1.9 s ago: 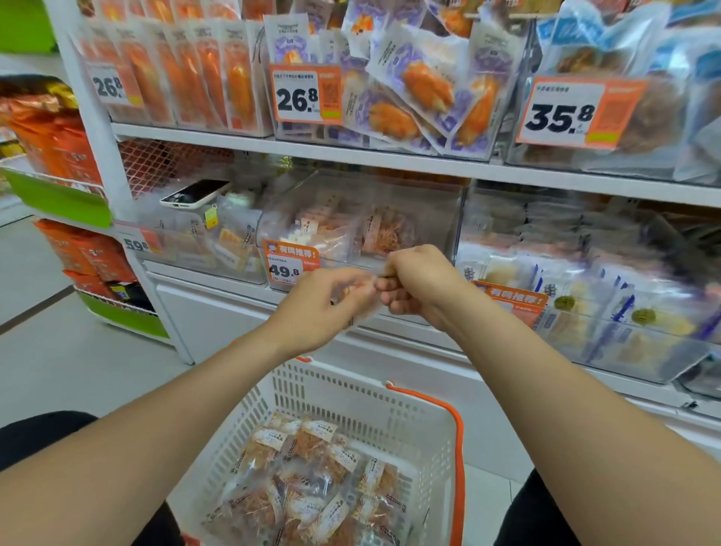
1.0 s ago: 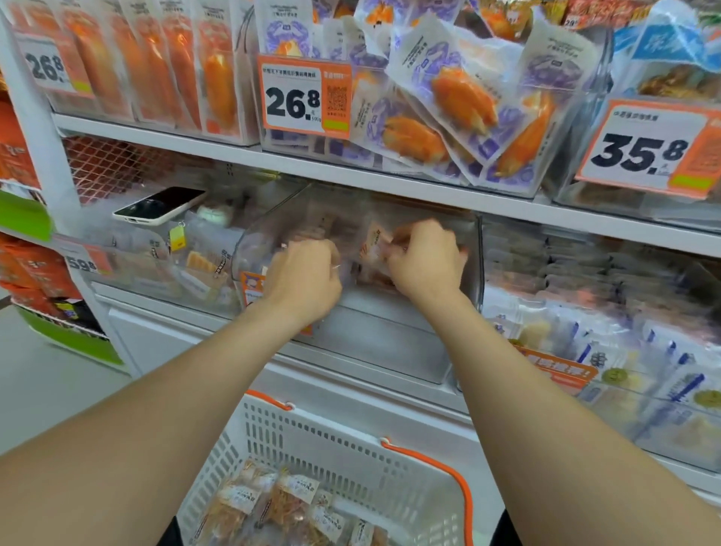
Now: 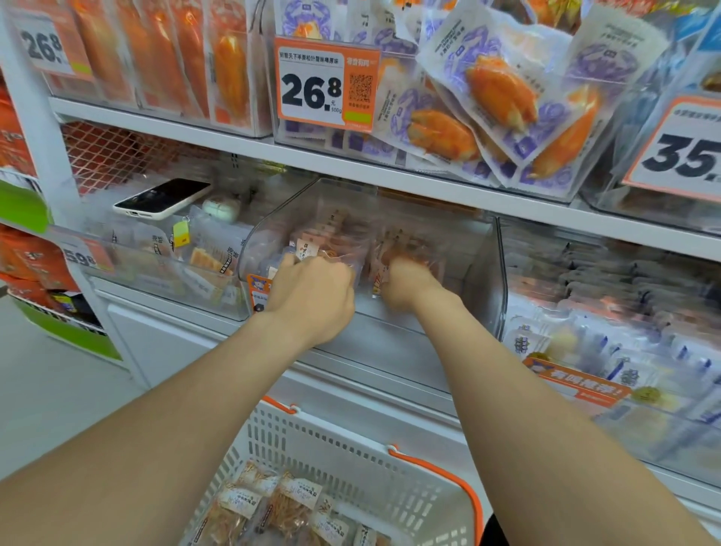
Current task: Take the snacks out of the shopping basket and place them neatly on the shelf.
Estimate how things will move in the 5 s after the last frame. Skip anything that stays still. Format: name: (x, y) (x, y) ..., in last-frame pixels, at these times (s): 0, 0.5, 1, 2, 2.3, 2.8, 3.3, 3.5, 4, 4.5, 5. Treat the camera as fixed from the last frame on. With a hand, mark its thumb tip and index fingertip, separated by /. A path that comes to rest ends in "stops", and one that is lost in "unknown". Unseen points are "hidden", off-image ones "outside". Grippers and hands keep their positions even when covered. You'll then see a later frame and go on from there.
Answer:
clear snack packet with white label: (391, 267) (387, 278) (399, 331) (399, 331) (399, 331) (399, 331) (399, 331) (399, 331) (399, 331) (399, 331) hidden
clear snack packet with white label: outside outside outside outside outside (356, 464) (437, 264) (414, 289) (388, 305) (383, 298) (396, 268)
left hand: (340, 280)/(341, 287) (358, 303)/(346, 298) (288, 531)/(274, 536) outside outside (320, 416)/(329, 405) (371, 316)/(372, 305) (376, 299)/(356, 306) (353, 286)/(353, 293) (351, 287)/(352, 294) (346, 289)/(348, 297)
right hand: (383, 290)/(389, 267) (396, 282)/(393, 279) (356, 481)/(357, 482) (367, 542)/outside outside (341, 463)/(357, 461) (424, 270)/(447, 250) (413, 295)/(427, 286) (380, 322)/(399, 305) (364, 334)/(391, 311) (390, 277)/(424, 248)

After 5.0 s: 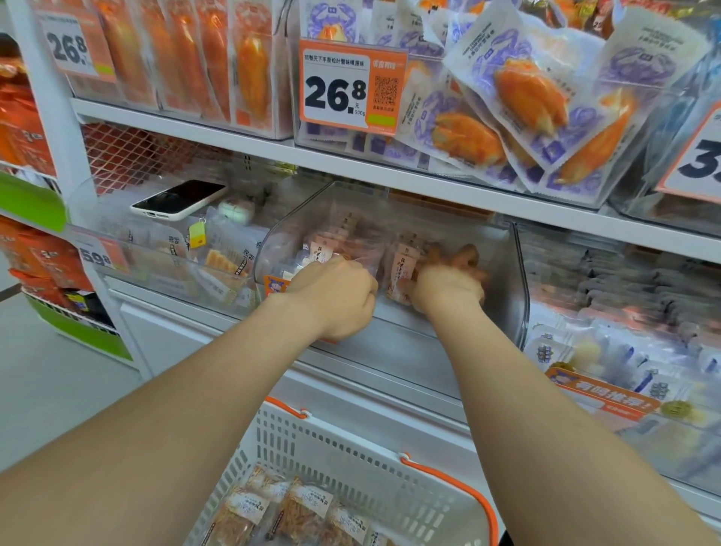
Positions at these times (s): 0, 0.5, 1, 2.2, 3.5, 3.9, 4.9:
clear snack packet with white label: outside outside outside outside outside (334, 481) (420, 292)
left hand: (362, 293)/(363, 301) (365, 291)/(367, 299) (372, 288)/(366, 291) outside outside/(315, 544) (363, 434)/(352, 460) (356, 343)/(357, 311)
right hand: (404, 282)/(439, 253) (401, 288)/(452, 240) (411, 290)/(458, 250) outside outside (343, 506)/(329, 489) (445, 303)/(431, 288)

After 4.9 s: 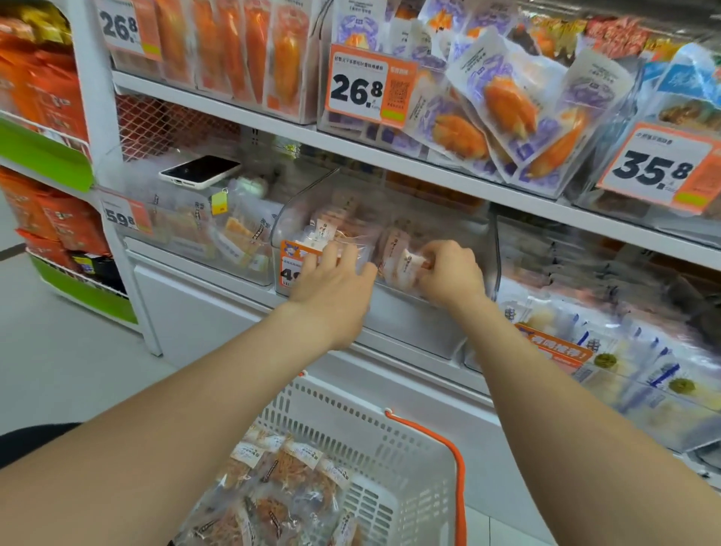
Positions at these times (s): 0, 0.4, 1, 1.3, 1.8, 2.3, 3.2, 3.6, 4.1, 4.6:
clear snack packet with white label: (410, 268) (396, 263) (380, 264) (402, 268) (402, 268) (402, 268) (402, 268) (402, 268) hidden hidden
clear snack packet with white label: (348, 531) (348, 531) (348, 531) (348, 531) (342, 541) outside (371, 344) (399, 233) (395, 260) (392, 259)
left hand: (356, 300)/(359, 274) (357, 312)/(365, 274) (349, 330)/(347, 300) (329, 403)/(326, 398) (315, 469)/(306, 475) (305, 465)/(300, 476) (369, 303)/(371, 320) (344, 282)/(350, 252) (329, 304)/(348, 272) (328, 308)/(346, 272)
right hand: (431, 276)/(420, 264) (403, 259)/(416, 252) (399, 256)/(381, 254) (375, 365)/(361, 371) (360, 537)/(361, 519) outside/(348, 514) (384, 322)/(379, 329) (424, 227)/(415, 223) (396, 259)/(404, 251) (370, 275)/(403, 237)

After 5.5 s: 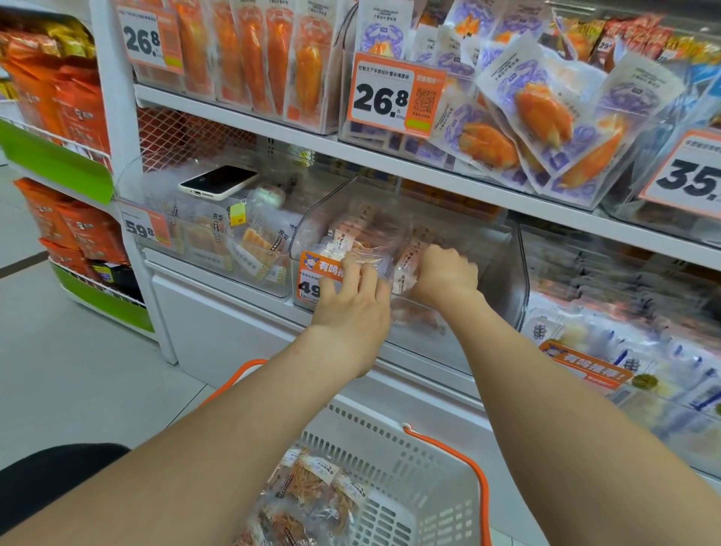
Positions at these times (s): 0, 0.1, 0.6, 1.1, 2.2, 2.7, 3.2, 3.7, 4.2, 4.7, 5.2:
clear snack packet with white label: (412, 271) (410, 274) (407, 276) (399, 271) (406, 298) (406, 298) (406, 298) (406, 298) hidden hidden hidden
clear snack packet with white label: outside outside outside outside outside outside (354, 443) (432, 244) (415, 283) (407, 286) (415, 284)
left hand: (353, 328)/(367, 281) (350, 330)/(367, 282) (351, 332)/(367, 279) (350, 337)/(377, 268) (303, 523)/(310, 507) unknown
right hand: (405, 287)/(426, 274) (400, 284)/(424, 273) (415, 281)/(415, 252) (417, 279)/(418, 282) outside outside (363, 438)/(362, 419) (443, 255)/(446, 230) (417, 291)/(430, 286) (392, 294)/(411, 282) (408, 302)/(425, 287)

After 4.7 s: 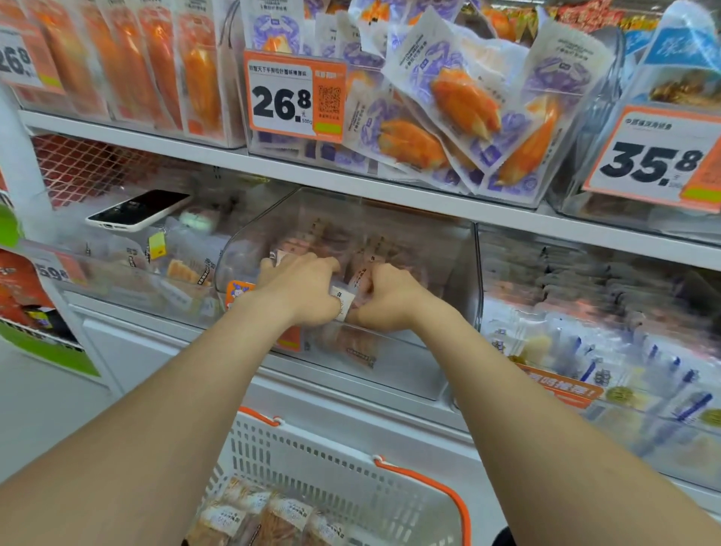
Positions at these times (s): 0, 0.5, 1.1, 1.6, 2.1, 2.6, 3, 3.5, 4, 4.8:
clear snack packet with white label: (355, 306) (363, 304) (371, 292) (370, 300) (372, 302) (362, 325) stops
clear snack packet with white label: (216, 527) (216, 527) (216, 527) (216, 527) (216, 527) (216, 527) (216, 527) (242, 520) (247, 532) outside
left hand: (330, 301)/(336, 275) (340, 301)/(320, 277) (319, 308)/(303, 267) (345, 299)/(325, 273) (340, 279)/(341, 268) (286, 319)/(290, 307) (254, 518)/(259, 488) (244, 542)/(249, 484) outside/(253, 533) (297, 541)/(297, 538)
right hand: (339, 318)/(361, 301) (358, 324)/(375, 306) (382, 305)/(405, 244) (359, 304)/(386, 290) (376, 324)/(407, 281) (364, 294)/(359, 287) (306, 459)/(315, 460) (303, 483)/(299, 468) (304, 472)/(295, 461) (342, 487)/(333, 477)

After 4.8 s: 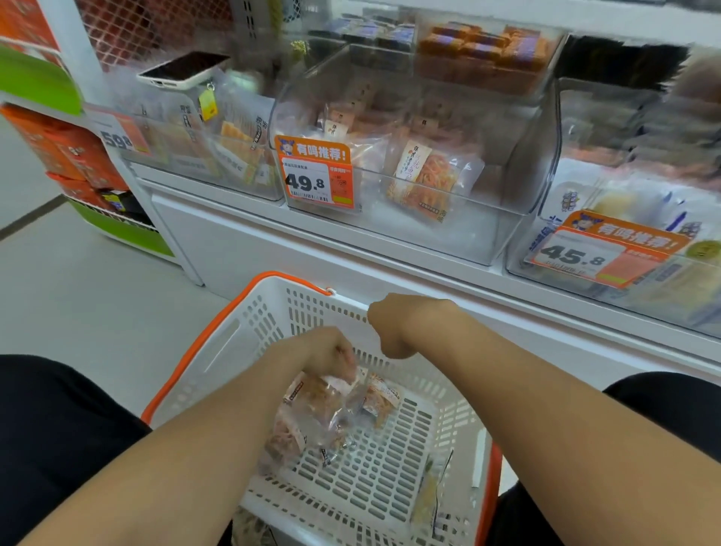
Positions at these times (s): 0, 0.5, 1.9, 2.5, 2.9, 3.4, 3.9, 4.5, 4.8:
clear snack packet with white label: (323, 400) (406, 206) (415, 162) (418, 166) (422, 171) (427, 178) stops
clear snack packet with white label: (340, 375) (340, 375) (340, 375) (340, 375) (340, 375) (340, 375) (347, 382) (351, 370) (354, 354)
left hand: (350, 378)/(350, 375) (400, 160)/(396, 158) (366, 160)/(373, 138) (396, 133)/(375, 132) (359, 155)/(359, 150) (328, 349)/(322, 339) (335, 398)/(331, 383) (345, 344)/(351, 356) (353, 310)/(349, 312)
right hand: (392, 334)/(383, 328) (395, 185)/(430, 203) (429, 177)/(456, 152) (405, 183)/(464, 140) (401, 131)/(412, 148) (385, 340)/(386, 341) (364, 326)/(359, 318) (402, 327)/(393, 328) (387, 357)/(413, 331)

